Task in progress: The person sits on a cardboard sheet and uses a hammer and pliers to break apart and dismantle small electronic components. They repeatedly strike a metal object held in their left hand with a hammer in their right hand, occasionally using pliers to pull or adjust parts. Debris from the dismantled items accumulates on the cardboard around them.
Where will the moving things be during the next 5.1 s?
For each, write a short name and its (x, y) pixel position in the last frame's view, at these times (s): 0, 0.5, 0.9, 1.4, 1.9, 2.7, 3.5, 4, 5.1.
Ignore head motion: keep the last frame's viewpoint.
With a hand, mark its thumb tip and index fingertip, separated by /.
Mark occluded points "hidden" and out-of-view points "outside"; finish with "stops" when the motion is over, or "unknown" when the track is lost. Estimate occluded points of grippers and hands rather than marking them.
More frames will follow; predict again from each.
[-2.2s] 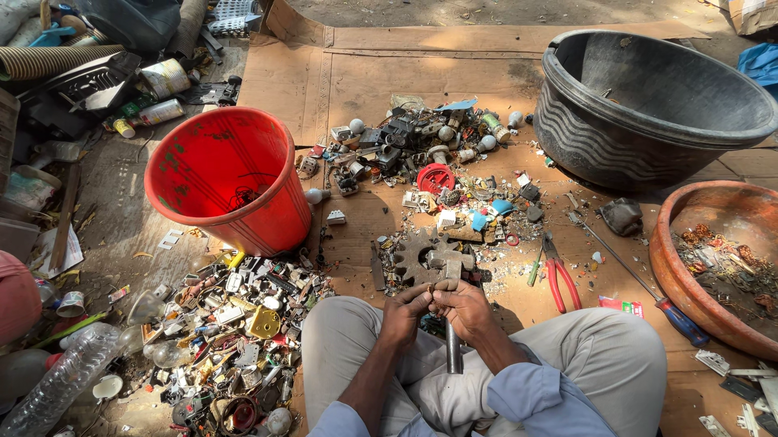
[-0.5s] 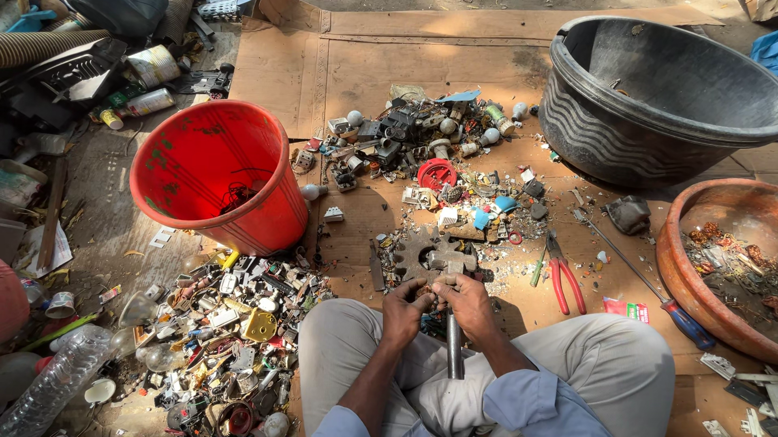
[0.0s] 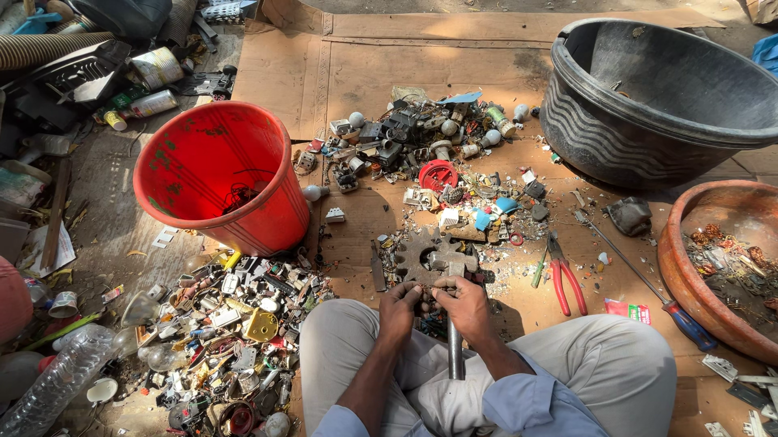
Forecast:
right hand: (436, 291)/(435, 285) (439, 286)/(432, 285) (432, 293)/(428, 286) (433, 294)/(428, 288) (434, 292)/(432, 286) (436, 291)/(430, 287) (432, 293)/(431, 287) (436, 292)/(432, 293) (444, 286)/(443, 299)

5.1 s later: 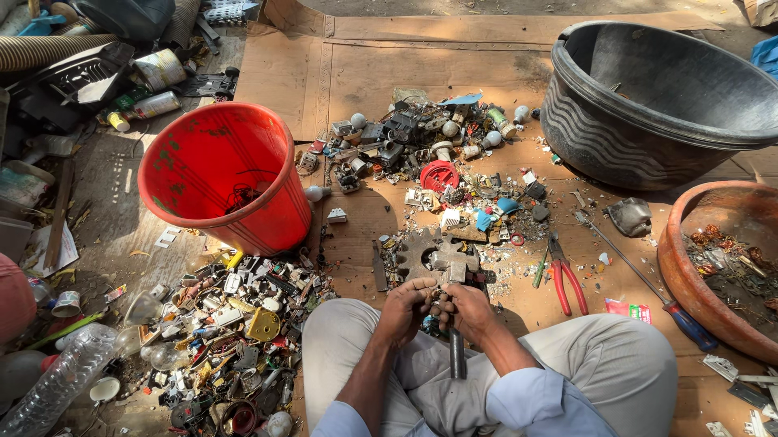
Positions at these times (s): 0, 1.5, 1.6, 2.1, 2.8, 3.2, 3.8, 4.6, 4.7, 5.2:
small copper-wire electronic component: (438, 289) (432, 293) (433, 294) (430, 291) (429, 292) (431, 296) (405, 290) (431, 290) stops
left hand: (425, 288)/(435, 283) (431, 295)/(437, 298) (431, 294)/(437, 296) (420, 290)/(424, 290) (423, 293)/(426, 284) (422, 291)/(425, 285) (413, 289)/(414, 283) (422, 288)/(430, 290) stops

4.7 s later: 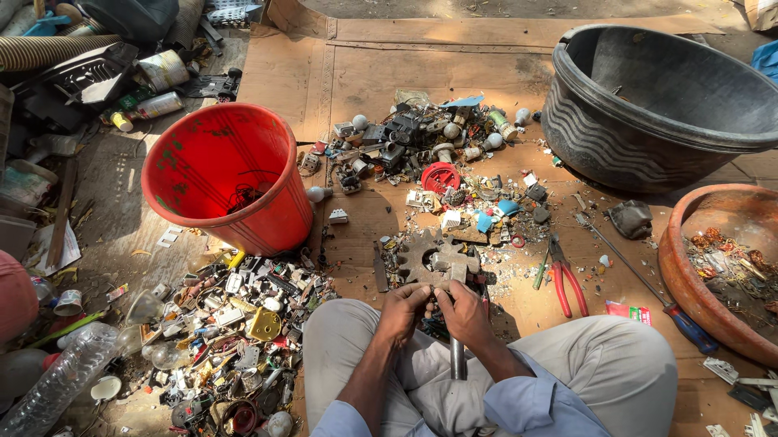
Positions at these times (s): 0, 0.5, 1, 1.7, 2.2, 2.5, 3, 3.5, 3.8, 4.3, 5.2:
small copper-wire electronic component: (433, 290) (430, 294) (433, 291) (436, 291) (435, 293) (435, 293) (440, 291) (438, 293) (433, 292) (426, 294) (429, 308)
left hand: (425, 287)/(432, 289) (425, 290)/(432, 291) (428, 289)/(431, 286) (434, 296)/(433, 288) (431, 298)/(431, 290) (431, 298)/(430, 289) (429, 318)/(433, 294) (434, 300)/(432, 293) (426, 294)/(428, 295) (420, 291)/(423, 296) (426, 302)/(430, 304)
right hand: (438, 290)/(440, 289) (435, 296)/(436, 287) (436, 294)/(440, 283) (442, 292)/(443, 291) (440, 292)/(436, 292) (440, 293)/(436, 294) (448, 293)/(444, 299) (442, 295)/(441, 296) (434, 301)/(430, 291) (433, 299)/(428, 287) (438, 310)/(431, 300)

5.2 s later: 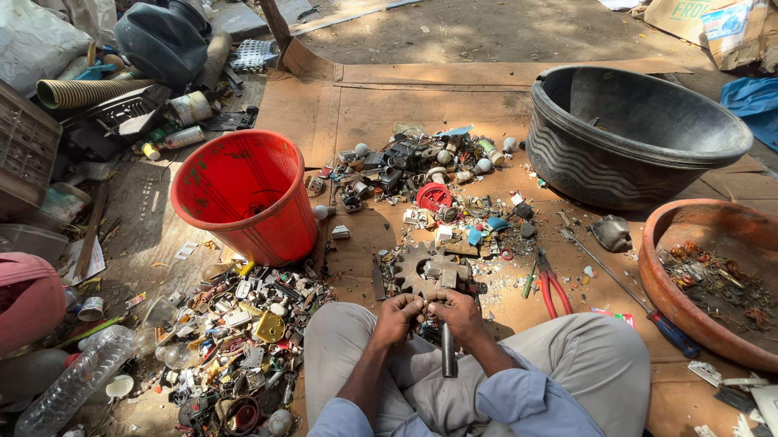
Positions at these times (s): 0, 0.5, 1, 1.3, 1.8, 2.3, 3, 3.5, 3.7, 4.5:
metal-handled hammer: (447, 316) (447, 316) (447, 316) (447, 316) (447, 316) (447, 316) (447, 316) (447, 316) (451, 314) (441, 284)
small copper-wire electronic component: (424, 305) (426, 307) (428, 305) (428, 305) (431, 310) (427, 310) (423, 301) (409, 279) stops
left hand: (422, 300)/(425, 303) (422, 308)/(427, 307) (419, 306)/(424, 302) (424, 307)/(427, 304) (427, 313)/(429, 309) (425, 311)/(425, 309) (419, 300)/(425, 301) (406, 276)/(405, 273) stops
right hand: (432, 306)/(426, 297) (427, 311)/(423, 297) (434, 306)/(433, 300) (431, 308)/(430, 302) (434, 313)/(440, 308) (433, 313)/(436, 309) (427, 307)/(428, 300) (450, 290)/(452, 289) (446, 290)/(444, 300) (428, 278)/(438, 267)

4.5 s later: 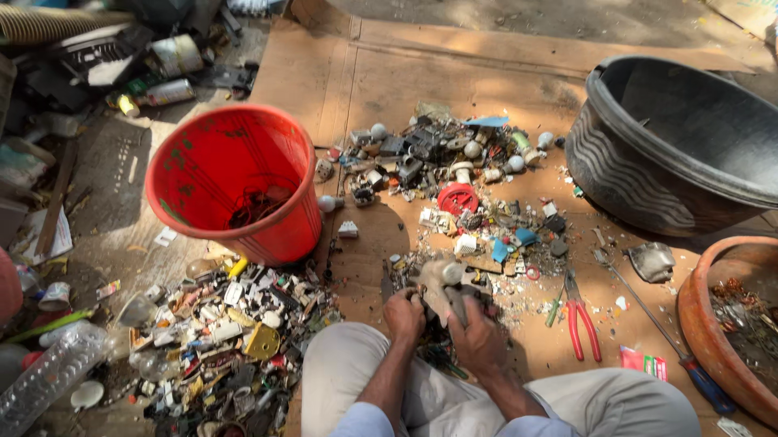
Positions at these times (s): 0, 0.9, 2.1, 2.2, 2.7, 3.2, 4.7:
metal-handled hammer: (463, 319) (455, 323) (470, 341) (473, 342) (470, 358) stops
small copper-wire electronic component: (419, 293) (411, 292) (414, 289) (418, 285) (459, 328) (461, 362) (454, 337)
left hand: (416, 292)/(414, 285) (415, 292)/(407, 287) (414, 288)/(410, 281) (418, 287)/(416, 277) (450, 331)/(453, 321) (457, 359)/(462, 357) (442, 333)/(444, 343)
right hand: (450, 313)/(461, 299) (448, 316)/(459, 300) (454, 322)/(459, 319) (458, 324)/(461, 329) (468, 324)/(462, 331) (471, 354)/(472, 364) (468, 343)/(456, 333)

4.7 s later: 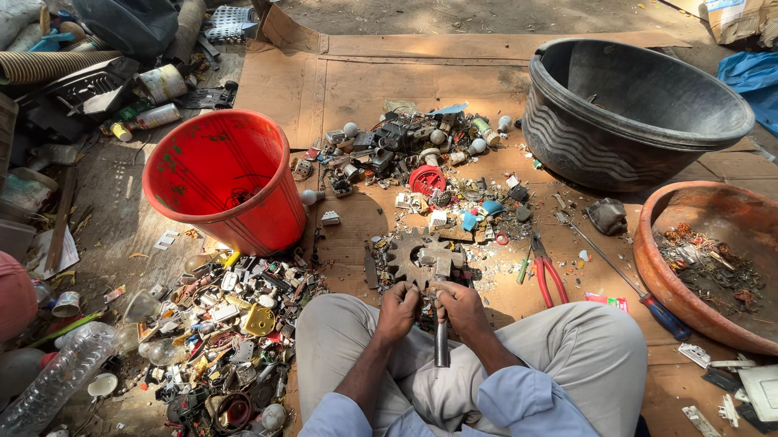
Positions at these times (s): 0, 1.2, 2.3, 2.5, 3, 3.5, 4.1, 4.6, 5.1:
small copper-wire electronic component: (427, 291) (428, 297) (422, 295) (424, 294) (425, 294) (394, 295) hidden hidden hidden
left hand: (416, 289)/(419, 298) (427, 292)/(431, 296) (413, 286)/(419, 290) (416, 286)/(422, 294) (416, 285)/(419, 291) (381, 272)/(389, 276) (447, 294)/(437, 267) (433, 263)/(424, 231) (437, 239)/(420, 212)
right hand: (439, 294)/(429, 288) (434, 297)/(431, 294) (428, 296)/(426, 293) (431, 294)/(432, 290) (440, 289)/(437, 285) (429, 275)/(423, 268) (449, 276)/(424, 270) (459, 274)/(427, 257) (444, 279)/(428, 268)

